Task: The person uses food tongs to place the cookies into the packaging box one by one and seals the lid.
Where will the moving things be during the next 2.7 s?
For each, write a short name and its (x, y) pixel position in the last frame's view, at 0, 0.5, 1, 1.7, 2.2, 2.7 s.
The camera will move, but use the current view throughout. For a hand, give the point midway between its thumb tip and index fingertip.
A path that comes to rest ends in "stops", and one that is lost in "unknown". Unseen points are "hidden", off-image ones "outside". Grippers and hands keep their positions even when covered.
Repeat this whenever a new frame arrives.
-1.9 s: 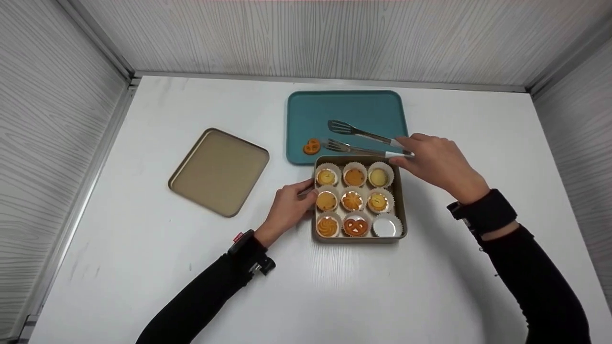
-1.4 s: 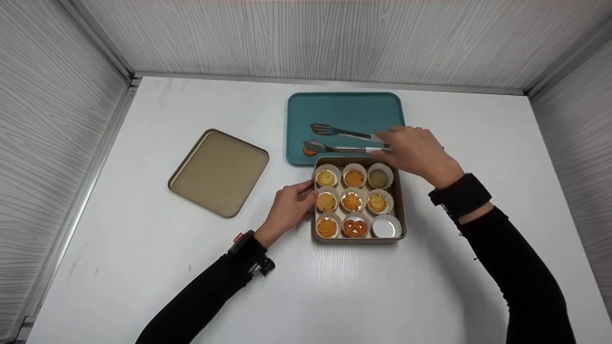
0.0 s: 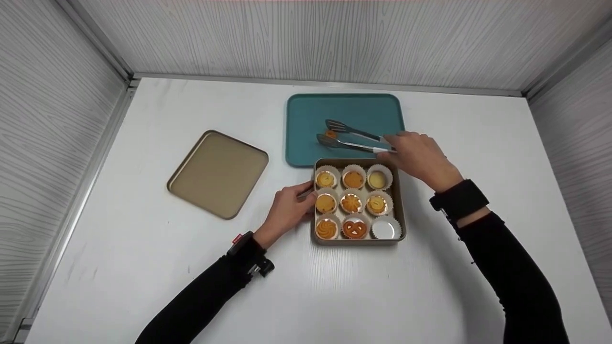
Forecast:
metal food tongs: (383, 144) (391, 145) (403, 150) (427, 167) (438, 190) (450, 206)
small pretzel-shaped cookie: (330, 135) (338, 131) (344, 133) (360, 146) (369, 170) (377, 192)
right hand: (377, 146) (386, 149) (397, 153) (420, 168) (435, 192) (452, 210)

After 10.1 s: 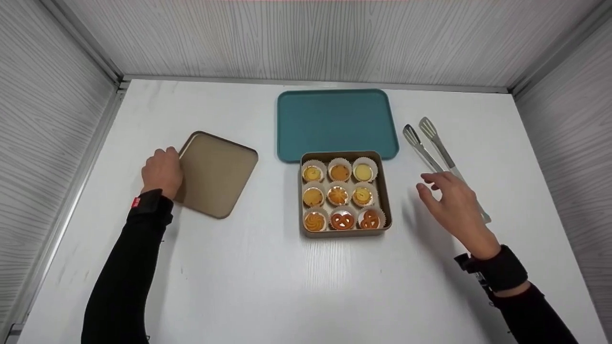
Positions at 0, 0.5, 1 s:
gold square tin lid: (208, 175) (194, 149) (234, 111)
left hand: (168, 158) (154, 150) (202, 134)

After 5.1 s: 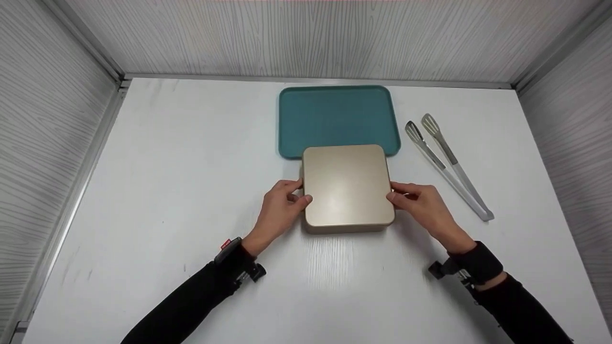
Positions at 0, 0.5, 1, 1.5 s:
left hand: (303, 184) (303, 184) (307, 171) (328, 165)
right hand: (383, 184) (384, 185) (386, 169) (359, 158)

